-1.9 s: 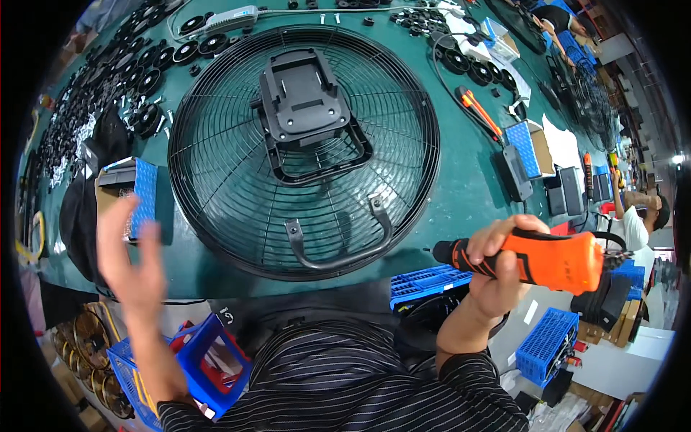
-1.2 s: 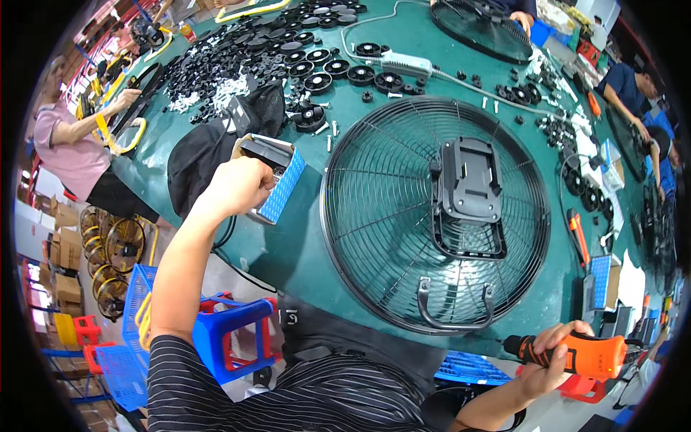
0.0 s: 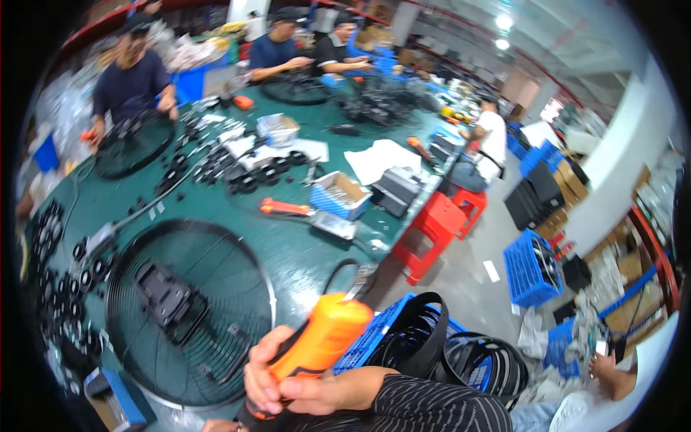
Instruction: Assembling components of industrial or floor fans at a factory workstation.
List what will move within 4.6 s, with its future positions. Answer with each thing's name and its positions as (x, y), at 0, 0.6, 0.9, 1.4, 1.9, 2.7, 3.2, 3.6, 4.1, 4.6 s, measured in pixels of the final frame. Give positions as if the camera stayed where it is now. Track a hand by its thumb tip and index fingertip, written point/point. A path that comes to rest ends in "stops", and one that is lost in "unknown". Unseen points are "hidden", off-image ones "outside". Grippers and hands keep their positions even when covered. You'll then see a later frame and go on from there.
orange and black electric screwdriver: (307, 356) (306, 370) (301, 373) (279, 366) (241, 364) (220, 375) (262, 354) (272, 343) (244, 363) (224, 393)
black fan grille with motor, handle and rim: (189, 313) (189, 313) (189, 313) (189, 313) (189, 313) (203, 336) (188, 310) stops
left hand: (239, 427)/(235, 428) (281, 423)/(265, 420) (288, 416)/(274, 412) (264, 390)/(255, 411) (263, 384)/(252, 401) (251, 395)/(198, 374) (119, 403)/(105, 392) (124, 401)/(122, 398) (123, 391)/(119, 390) (230, 429)/(224, 420)
right hand: (287, 391)/(263, 350) (338, 366)/(311, 330) (334, 397)/(303, 359) (310, 402)/(262, 363) (257, 404)/(212, 365) (235, 409)/(200, 382) (298, 388)/(256, 366) (289, 365)/(271, 332) (270, 372)/(234, 343) (253, 384)/(209, 347)

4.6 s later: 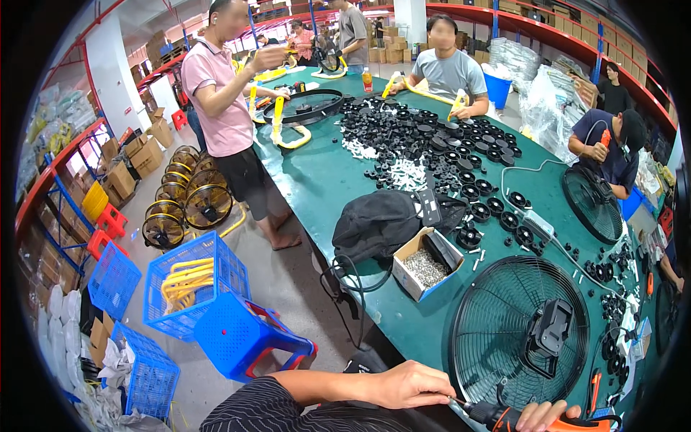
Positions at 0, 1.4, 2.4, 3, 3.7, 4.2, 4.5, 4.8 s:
orange and black electric screwdriver: (534, 422) (505, 342) (502, 333) (491, 329) hidden outside (550, 431) (546, 428)
black fan grille with motor, handle and rim: (518, 337) (518, 337) (518, 337) (518, 337) (518, 337) (528, 344) (532, 344) (527, 341)
small silver screw: (452, 400) (460, 336) (455, 338) (455, 335) hidden hidden hidden hidden
left hand: (445, 402)/(451, 396) (440, 371)/(425, 353) (443, 370)/(429, 355) (447, 370)/(427, 354) (499, 386)/(531, 357) (485, 407)/(502, 392) (504, 414)/(504, 407) (503, 413)/(499, 406)
right hand: outside/(577, 410) (503, 354)/(526, 319) (499, 331)/(526, 311) (485, 333)/(495, 314) unknown

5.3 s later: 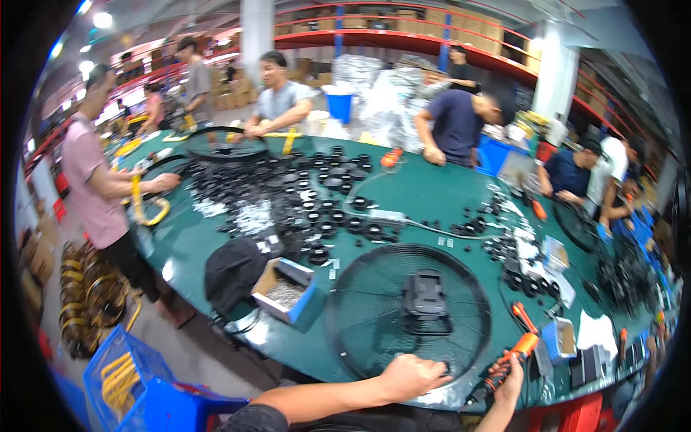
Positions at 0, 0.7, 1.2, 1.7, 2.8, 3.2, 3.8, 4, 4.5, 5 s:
orange and black electric screwdriver: (504, 367) (506, 370) (507, 367) (522, 352) (548, 346) (506, 354) (519, 359) (516, 361) (521, 363) (521, 363)
black fan grille with motor, handle and rim: (410, 315) (386, 172) (240, 148) (218, 194) (237, 203) stops
left hand: (448, 380)/(428, 376) (408, 101)/(376, 114) (247, 112)/(220, 121) (234, 179)/(218, 184) (316, 295)/(321, 275) (359, 359)/(360, 341) (370, 367)/(366, 345) (368, 367)/(364, 345) (346, 353)/(349, 336) (349, 348)/(348, 330)
right hand: (515, 355)/(507, 353) (519, 354)/(511, 353) (518, 353)/(510, 352) (523, 359)/(513, 366) (528, 348)/(541, 348) (489, 360)/(507, 355) (508, 365)/(525, 363) (506, 375)/(527, 364) (451, 421)/(474, 410) outside

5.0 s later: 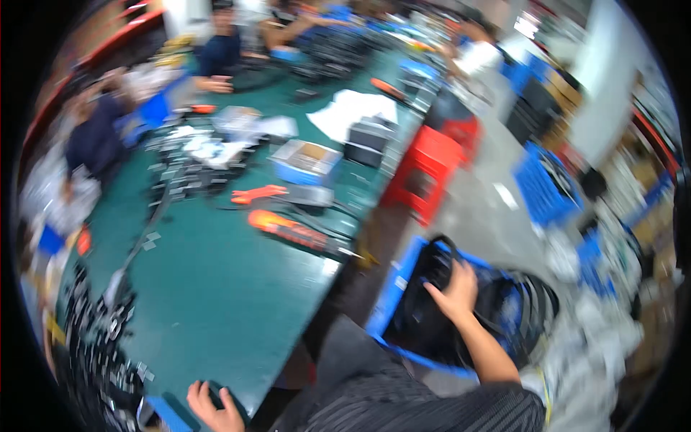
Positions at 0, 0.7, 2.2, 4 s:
black fan rim ring: hidden (460, 276) (226, 331) (209, 333)
left hand: (222, 392)/(204, 385) (234, 393)/(214, 385) (207, 405)/(190, 400) (171, 394)/(162, 377)
right hand: (431, 287)/(457, 262) (496, 241)/(505, 210) (325, 296)/(323, 260) (315, 265)/(313, 243)

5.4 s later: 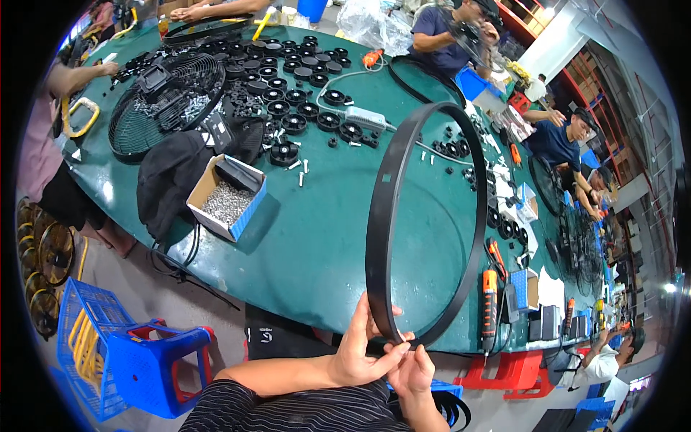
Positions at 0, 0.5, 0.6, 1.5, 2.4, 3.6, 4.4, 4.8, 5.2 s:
black fan rim ring: (428, 225) (446, 239) (453, 240) (539, 227) (389, 253) (380, 255) stops
black fan grille with motor and handle: hidden hidden hidden hidden hidden (545, 194) (564, 194) (615, 211) (495, 281)
left hand: (400, 346)/(364, 289) (399, 329)/(405, 276) (403, 327)/(415, 299) (379, 301)/(359, 237) (332, 308)/(296, 252) (294, 263)/(276, 224) (295, 268)/(289, 236) (400, 241)/(397, 192) (301, 329)/(393, 214)
right hand: (422, 348)/(406, 338) (426, 362)/(410, 350) (424, 361)/(409, 347) (466, 344)/(484, 345) (429, 361)/(435, 351) (525, 240)/(550, 226) (557, 206)/(566, 212) (622, 273)/(618, 279) (531, 294)/(527, 297)

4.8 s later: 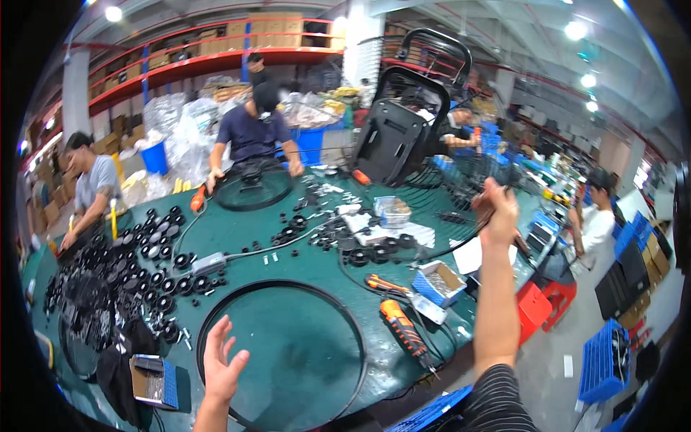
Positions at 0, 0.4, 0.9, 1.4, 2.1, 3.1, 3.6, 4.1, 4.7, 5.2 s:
black fan rim ring: (281, 356) (281, 356) (281, 356) (281, 356) (281, 356) (306, 359) (297, 356) (298, 357) (299, 358) (287, 359)
black fan grille with motor and handle: (416, 151) (314, 344) (189, 390) (224, 360) (224, 362) (285, 358) (279, 356) (280, 358) (280, 359) (256, 362)
left hand: (246, 356)/(224, 321) outside/(164, 371) outside/(197, 390) (230, 430)/(207, 403) (223, 418)/(207, 398) (205, 412)/(187, 392) (115, 387)/(105, 370) (135, 408)/(121, 392) (215, 403)/(191, 382) (216, 374)/(193, 362)
right hand: (490, 181)/(492, 189) (401, 301)/(402, 305) (301, 398)/(259, 327) (289, 360)/(248, 310) (292, 365)/(249, 329) (384, 314)/(377, 303) (382, 317)/(373, 308) (382, 318)/(372, 310) (381, 317)/(371, 309) (375, 312)/(365, 301)

